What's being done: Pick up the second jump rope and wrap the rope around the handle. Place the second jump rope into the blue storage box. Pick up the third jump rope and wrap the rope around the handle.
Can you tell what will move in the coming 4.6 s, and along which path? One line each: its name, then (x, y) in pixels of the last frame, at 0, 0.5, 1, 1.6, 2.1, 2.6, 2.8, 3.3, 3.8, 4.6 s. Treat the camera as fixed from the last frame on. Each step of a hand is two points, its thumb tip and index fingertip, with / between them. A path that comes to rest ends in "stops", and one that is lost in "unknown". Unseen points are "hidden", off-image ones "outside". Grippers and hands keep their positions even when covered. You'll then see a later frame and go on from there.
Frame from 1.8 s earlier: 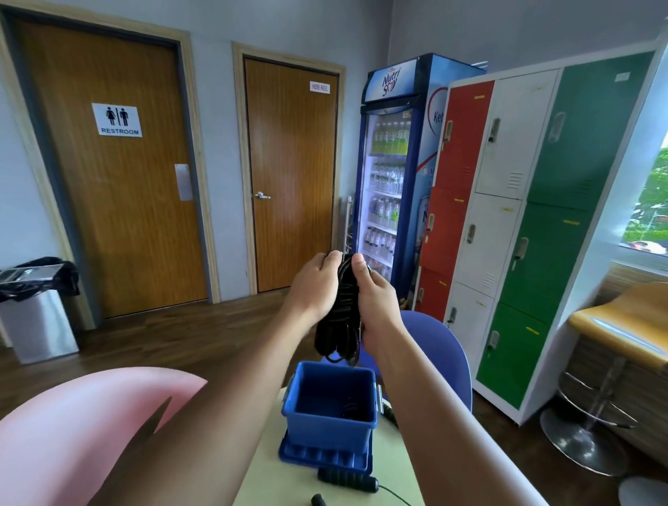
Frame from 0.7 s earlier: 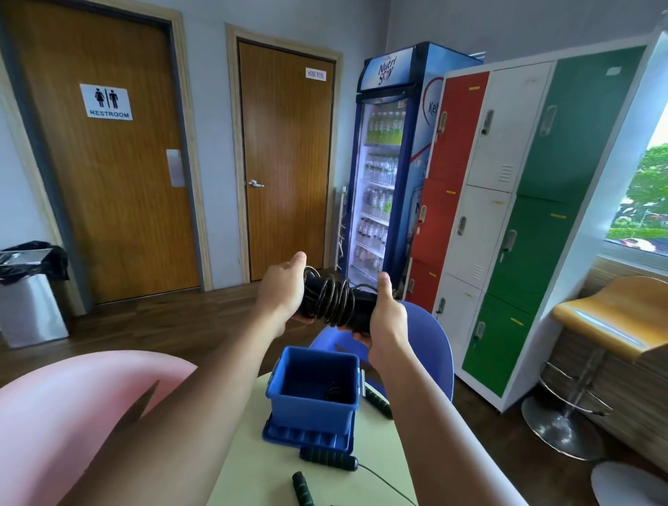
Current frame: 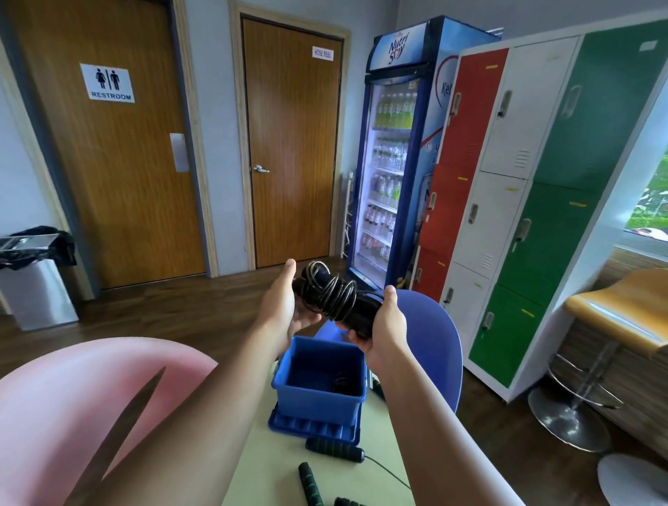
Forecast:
coiled black jump rope: (336, 298) (321, 323) (309, 341) (314, 384) (319, 382) (317, 378) (319, 382) (319, 382) (319, 379) (316, 376)
jump rope with black and green handles: (312, 489) (312, 489) (312, 489) (312, 489) (312, 489) (312, 489) (312, 489) (312, 489) (312, 489) (322, 505)
left hand: (296, 261)/(310, 278) (326, 319)/(320, 313) (317, 336)/(303, 331) (323, 377)/(303, 373) (328, 380)/(308, 378) (320, 381)/(306, 385) (325, 382)/(310, 375) (323, 384)/(312, 378) (315, 370)/(303, 359) (323, 487)/(310, 478)
right hand: (384, 288)/(362, 306) (337, 329)/(333, 347) (360, 354)/(357, 360) (365, 387)/(364, 389) (364, 385)/(364, 392) (366, 384)/(366, 386) (365, 387)/(366, 387) (365, 386)/(366, 387) (369, 388)/(364, 396) outside/(373, 494)

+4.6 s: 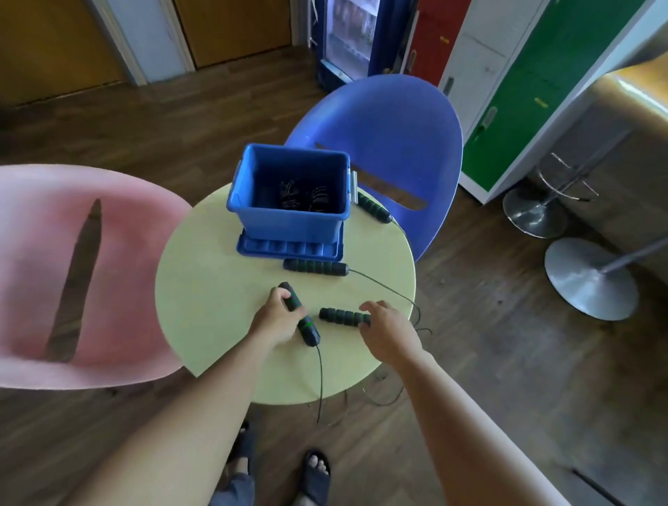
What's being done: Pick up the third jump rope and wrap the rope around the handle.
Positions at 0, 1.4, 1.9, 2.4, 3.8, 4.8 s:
jump rope with black and green handles: (307, 319) (281, 230) (224, 103) (208, 29) outside (345, 106)
left hand: (306, 305)/(291, 297) (260, 239)/(270, 220) (167, 100)/(188, 56) (112, 22)/outside outside (395, 5)/(371, 106)
right hand: (364, 319)/(360, 304) (298, 237)/(281, 228) (242, 73)/(205, 105) (234, 1)/(193, 63) (354, 1)/(315, 61) outside

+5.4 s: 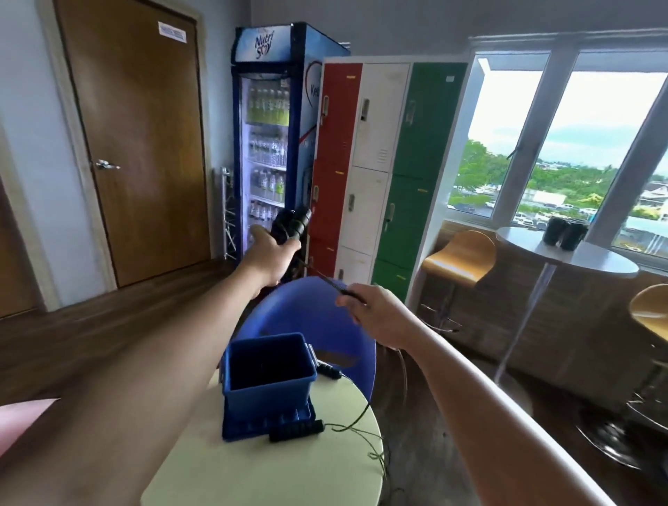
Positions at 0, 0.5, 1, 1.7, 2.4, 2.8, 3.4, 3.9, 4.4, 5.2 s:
jump rope with black and green handles: (286, 233) (326, 293) (293, 235) (323, 292) (293, 252) (305, 294) (302, 237) (271, 248) (290, 298) (244, 258)
left hand: (298, 238)/(270, 238) (321, 289)/(324, 290) (297, 244)/(281, 244) (303, 298)/(315, 284) (297, 260)/(270, 248) (300, 258)/(287, 279) (270, 213)/(276, 237) (244, 220)/(240, 253) (287, 254)/(275, 277) (215, 235)/(206, 260)
right hand: (342, 297)/(342, 311) (346, 259)/(345, 267) (322, 287)/(322, 298) (328, 261)/(333, 266) (308, 282)/(319, 296) (316, 259)/(319, 264) (311, 270)/(301, 284) (294, 288)/(294, 303) (297, 252)/(312, 262) (259, 311)/(265, 326)

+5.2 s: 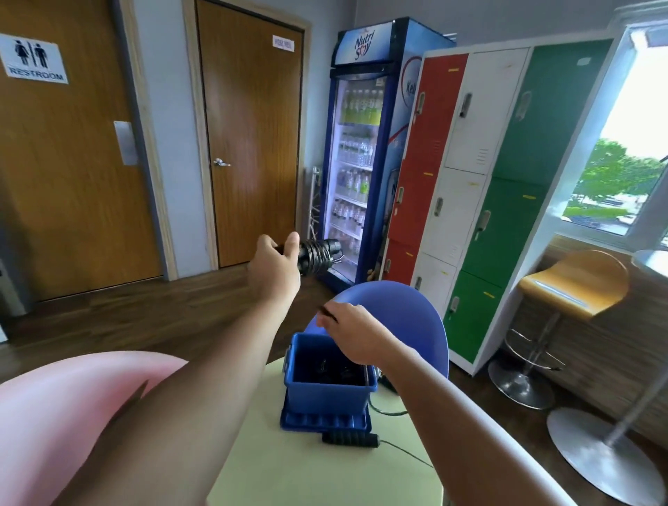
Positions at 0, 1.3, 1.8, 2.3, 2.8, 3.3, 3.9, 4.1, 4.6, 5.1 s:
jump rope with black and green handles: (313, 256) (310, 308) (289, 308) (278, 305) (265, 291) (282, 309) (275, 326) stops
left hand: (289, 230)/(279, 254) (309, 294)/(308, 280) (275, 294)/(293, 290) (280, 266)/(300, 281) (260, 250)/(298, 265) (283, 263)/(300, 284) (303, 317)/(299, 279) (295, 317)/(294, 272) (293, 301)/(299, 278) (291, 302)/(298, 280)
right hand: (322, 311)/(326, 328) (299, 273)/(308, 288) (299, 295)/(296, 283) (301, 282)/(302, 275) (302, 265)/(293, 255) (309, 273)/(305, 276) (299, 281)/(298, 290) (301, 286)/(299, 293) (306, 283)/(305, 286) (303, 282)/(303, 287)

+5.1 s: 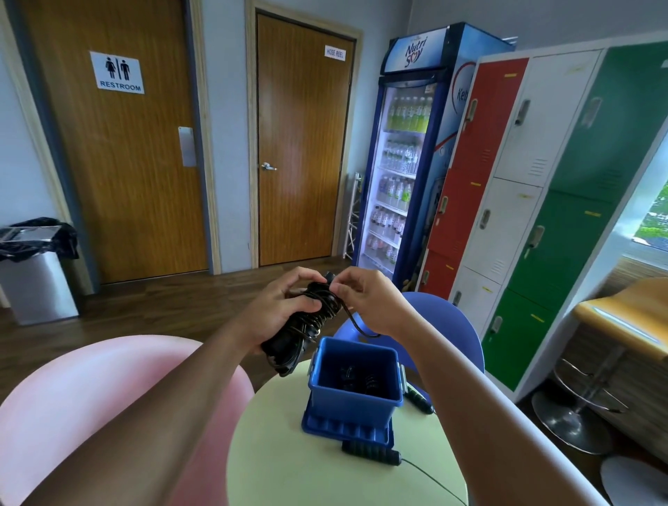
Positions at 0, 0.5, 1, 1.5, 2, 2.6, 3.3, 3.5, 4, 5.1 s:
jump rope with black and green handles: (301, 324) (299, 320) (305, 318) (292, 312) (302, 319) (301, 323) (308, 313) (308, 303) (310, 298) (320, 295)
left hand: (318, 305)/(326, 283) (315, 295)/(322, 282) (324, 292)/(331, 279) (317, 286)/(304, 278) (328, 287)/(313, 284) (327, 290)/(313, 287) (328, 276)/(329, 263) (327, 262)/(329, 260) (312, 253)/(314, 235) (320, 247)/(319, 243)
right hand: (331, 286)/(331, 291) (332, 284)/(331, 288) (341, 282)/(343, 291) (355, 268)/(346, 279) (338, 253)/(331, 274) (333, 250)/(339, 275) (332, 275)/(334, 290) (332, 269)/(324, 280) (326, 258)/(307, 265) (338, 250)/(325, 256)

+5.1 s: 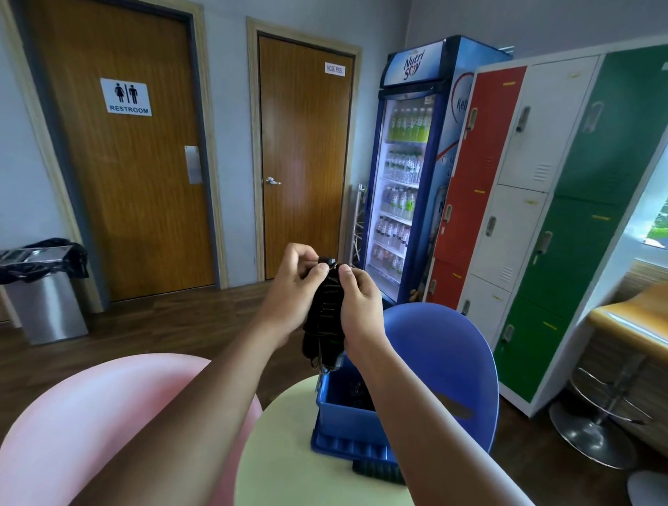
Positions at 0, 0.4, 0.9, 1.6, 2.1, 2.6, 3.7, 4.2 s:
jump rope with black and green handles: (325, 312) (326, 317) (321, 319) (319, 316) (324, 309) (326, 302) (341, 296) (335, 302)
left hand: (323, 263)/(322, 259) (334, 268)/(340, 267) (331, 271)/(337, 267) (326, 275)/(332, 280) (322, 275)/(338, 268) (324, 269)/(336, 265) (337, 258)/(350, 259) (336, 268)/(348, 266)
right hand: (341, 266)/(329, 272) (340, 268)/(329, 272) (341, 266)/(329, 271) (338, 265)/(328, 261) (339, 254)/(329, 253) (348, 249)/(336, 256) (362, 240)/(349, 241) (355, 243)/(342, 246)

